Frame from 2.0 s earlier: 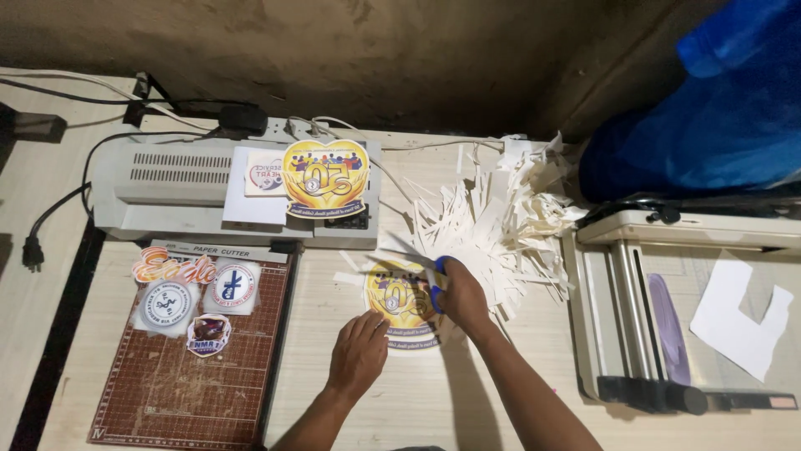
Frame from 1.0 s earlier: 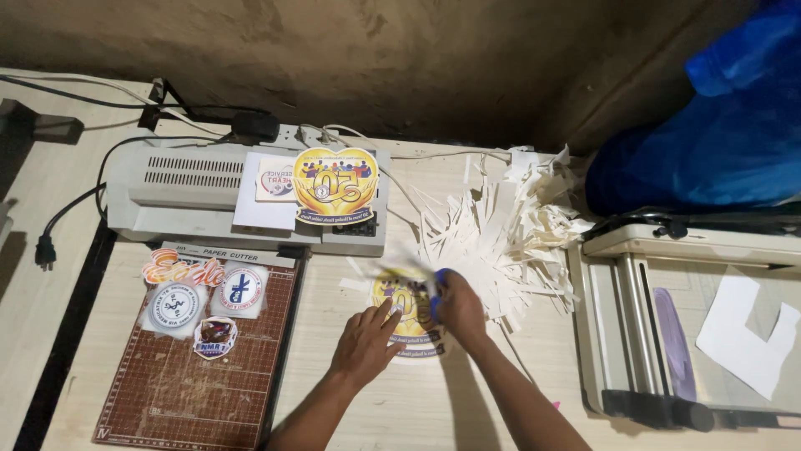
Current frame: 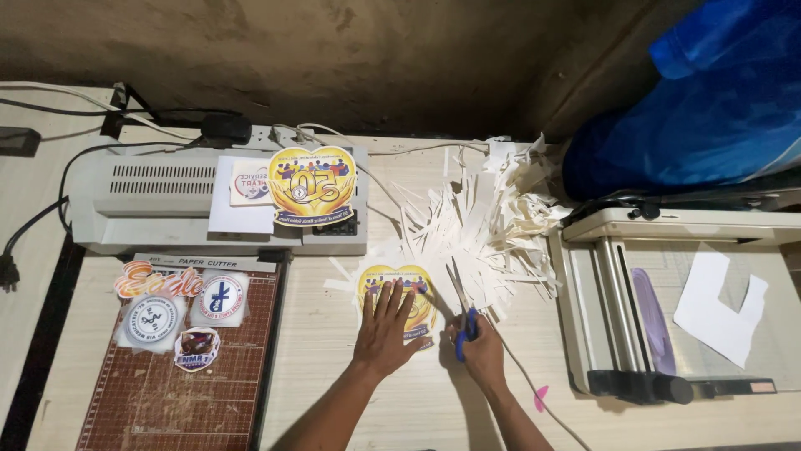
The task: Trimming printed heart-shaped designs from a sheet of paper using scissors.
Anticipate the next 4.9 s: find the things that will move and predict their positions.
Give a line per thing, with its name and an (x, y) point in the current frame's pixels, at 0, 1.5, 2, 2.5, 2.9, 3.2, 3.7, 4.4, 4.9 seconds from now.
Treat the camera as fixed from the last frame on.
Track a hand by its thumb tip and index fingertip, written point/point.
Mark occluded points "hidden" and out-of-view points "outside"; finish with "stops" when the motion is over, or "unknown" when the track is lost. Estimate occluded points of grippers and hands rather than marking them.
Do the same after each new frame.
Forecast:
blue-handled scissors: (464, 311) (501, 290) (500, 273) (482, 284) (484, 283) (486, 282) (504, 274) (484, 279) (435, 328)
yellow heart-shaped 50 print: (397, 304) (455, 283) (427, 272) (416, 286) (418, 292) (420, 294) (435, 276) (386, 262) (365, 229)
yellow heart-shaped 50 print: hidden hidden hidden hidden hidden hidden (392, 303) (402, 324) (402, 324)
left hand: (428, 341)/(410, 290) (395, 311)/(383, 283) (420, 310)/(421, 288) (401, 315)/(403, 319) (370, 317)/(378, 315) (377, 320)/(379, 323) (368, 317)/(361, 315) (406, 305)/(407, 289) (390, 274)/(389, 253)
right hand: (450, 328)/(457, 324) (485, 297)/(487, 293) (470, 285)/(472, 287) (455, 291)/(465, 295) (457, 292)/(465, 296) (463, 290)/(468, 295) (478, 281)/(480, 286) (456, 293)/(457, 293) (412, 360)/(413, 348)

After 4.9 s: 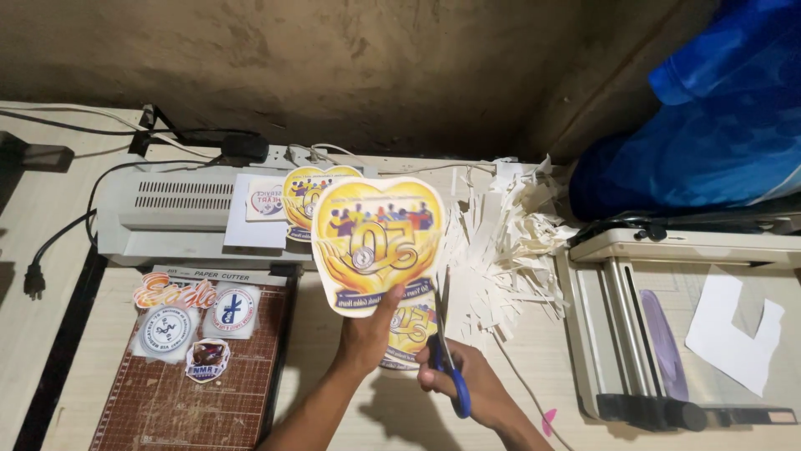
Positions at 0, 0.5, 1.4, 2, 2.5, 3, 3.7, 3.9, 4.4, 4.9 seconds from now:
blue-handled scissors: (443, 343) (446, 343) (453, 347) (461, 349) (460, 351) (465, 352) (487, 364) (487, 364) (474, 352) (473, 345)
yellow heart-shaped 50 print: (377, 244) (387, 253) (386, 251) (392, 250) (393, 260) (399, 255) (442, 246) (445, 247) (442, 252) (419, 246)
left hand: (399, 289)/(399, 269) (406, 297)/(406, 277) (408, 301)/(412, 277) (413, 305)/(415, 279) (421, 309)/(421, 285) (421, 310)/(422, 280) (409, 306)/(421, 276) (410, 306)/(422, 277) (424, 311)/(436, 290) (389, 306)/(395, 279)
right hand: (420, 374)/(421, 363) (422, 374)/(424, 366) (436, 382)/(442, 379) (447, 389)/(450, 385) (440, 386)/(443, 384) (449, 384)/(456, 388) (506, 415)/(514, 406) (510, 413)/(520, 404) (476, 410)/(483, 396) (466, 393)/(470, 385)

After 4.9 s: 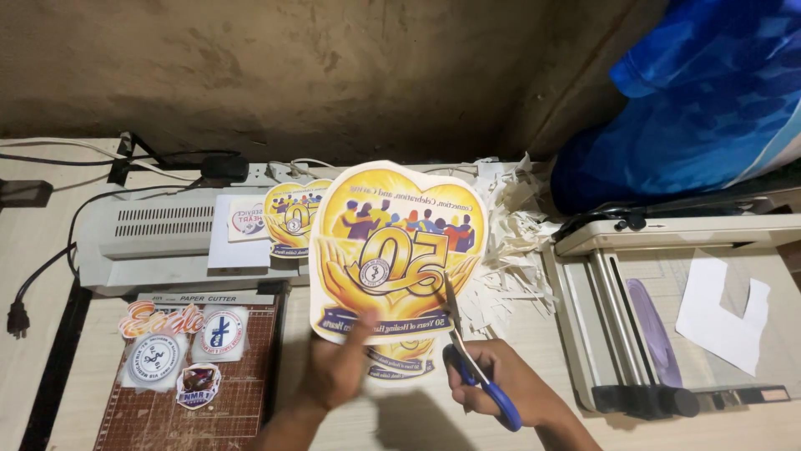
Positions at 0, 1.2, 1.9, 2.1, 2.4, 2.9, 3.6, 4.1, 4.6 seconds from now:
blue-handled scissors: (461, 348) (477, 343) (482, 342) (480, 342) (486, 349) (486, 348) (497, 346) stops
yellow heart-shaped 50 print: (397, 254) (402, 297) (389, 282) (395, 284) (402, 295) (402, 297) (412, 307) (409, 307) (402, 306)
left hand: (370, 316)/(376, 288) (412, 350)/(420, 317) (379, 334)/(390, 311) (383, 322)/(385, 294) (388, 329)/(395, 305) (387, 327)/(392, 300) (393, 335)/(402, 309) (391, 337)/(398, 314) (377, 334)/(384, 302)
right hand: (455, 397)/(460, 389) (448, 364)/(445, 358) (464, 377)/(476, 386) (459, 380)/(467, 382) (457, 377)/(458, 369) (461, 368)/(467, 376) (466, 374)/(458, 352) (468, 370)/(463, 361) (483, 379)/(482, 378)

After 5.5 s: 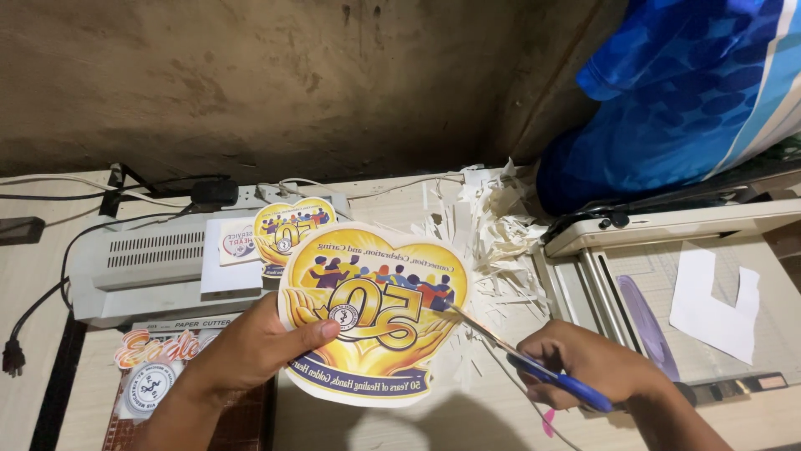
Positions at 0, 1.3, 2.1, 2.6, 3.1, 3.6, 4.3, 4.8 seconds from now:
blue-handled scissors: (516, 356) (491, 339) (491, 346) (493, 345) (501, 343) (519, 346) (460, 339) (464, 339)
yellow heart-shaped 50 print: (372, 313) (406, 326) (386, 321) (389, 331) (384, 334) (379, 339) (369, 262) (375, 281)
left hand: (333, 325)/(353, 306) (383, 352)/(390, 321) (360, 341)/(372, 312) (357, 349)/(370, 331) (353, 347)/(368, 318) (345, 351)/(359, 323) (369, 314)/(375, 294) (371, 333)/(387, 331)
right hand: (536, 399)/(550, 389) (447, 381)/(441, 349) (473, 381)/(485, 389) (473, 384)/(483, 382) (494, 384)/(511, 389) (523, 390)/(544, 393) (436, 370)/(446, 376) (439, 374)/(443, 368)

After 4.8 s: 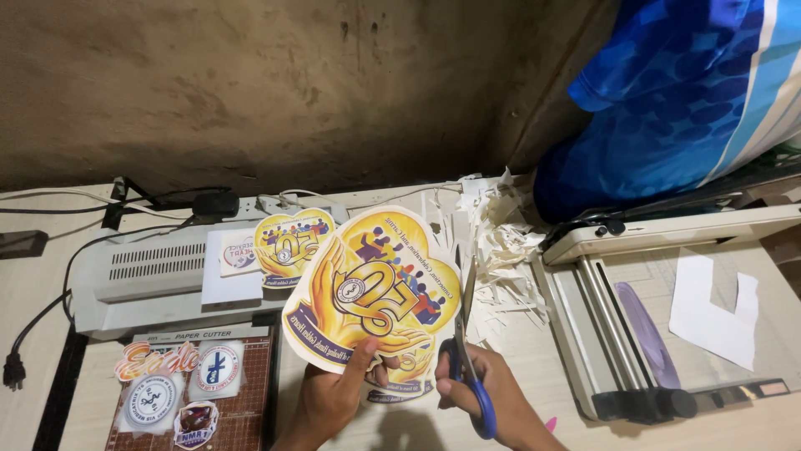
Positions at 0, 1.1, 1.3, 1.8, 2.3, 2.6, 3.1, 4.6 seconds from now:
blue-handled scissors: (462, 348) (478, 355) (476, 357) (481, 355) (494, 357) (494, 357) (483, 352) (493, 348)
yellow heart-shaped 50 print: (373, 291) (360, 287) (368, 298) (369, 298) (368, 301) (370, 303) (396, 316) (411, 324)
left hand: (370, 343)/(386, 341) (346, 338)/(359, 330) (345, 340)/(358, 345) (346, 340)/(361, 331) (340, 341)/(356, 334) (342, 342)/(357, 335) (366, 358)/(377, 352) (383, 368)/(396, 362)
right hand: (438, 384)/(441, 378) (464, 392)/(478, 399) (463, 401)/(474, 400) (472, 396)/(484, 398) (494, 400)/(513, 403) (497, 401)/(518, 403) (470, 399)/(477, 387) (459, 383)/(455, 351)

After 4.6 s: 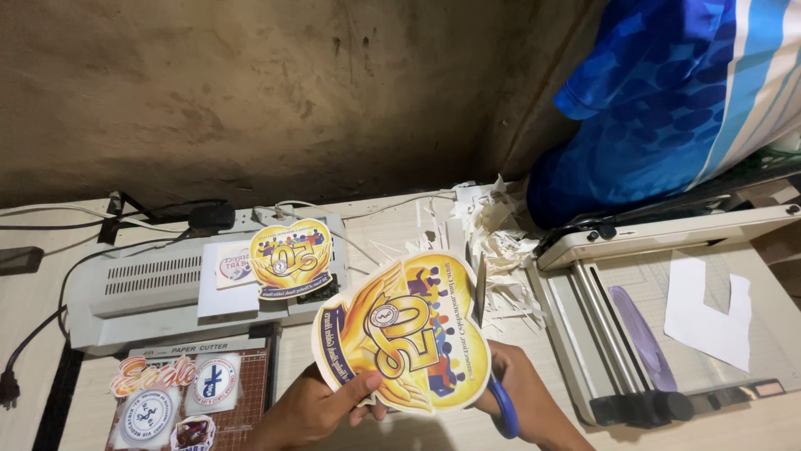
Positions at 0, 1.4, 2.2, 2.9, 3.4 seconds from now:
blue-handled scissors: (486, 356) (509, 352) (462, 351) (468, 353) (479, 357)
yellow heart-shaped 50 print: (404, 333) (379, 329) (379, 304) (376, 312) (366, 303)
left hand: (376, 377)/(390, 371) (340, 375)/(354, 374) (358, 333)/(370, 319) (355, 341)/(367, 319) (340, 333)/(351, 307)
right hand: (453, 391)/(449, 359) (502, 391)/(522, 397) (437, 386)/(447, 388) (446, 385)/(456, 388) (466, 391)/(478, 399)

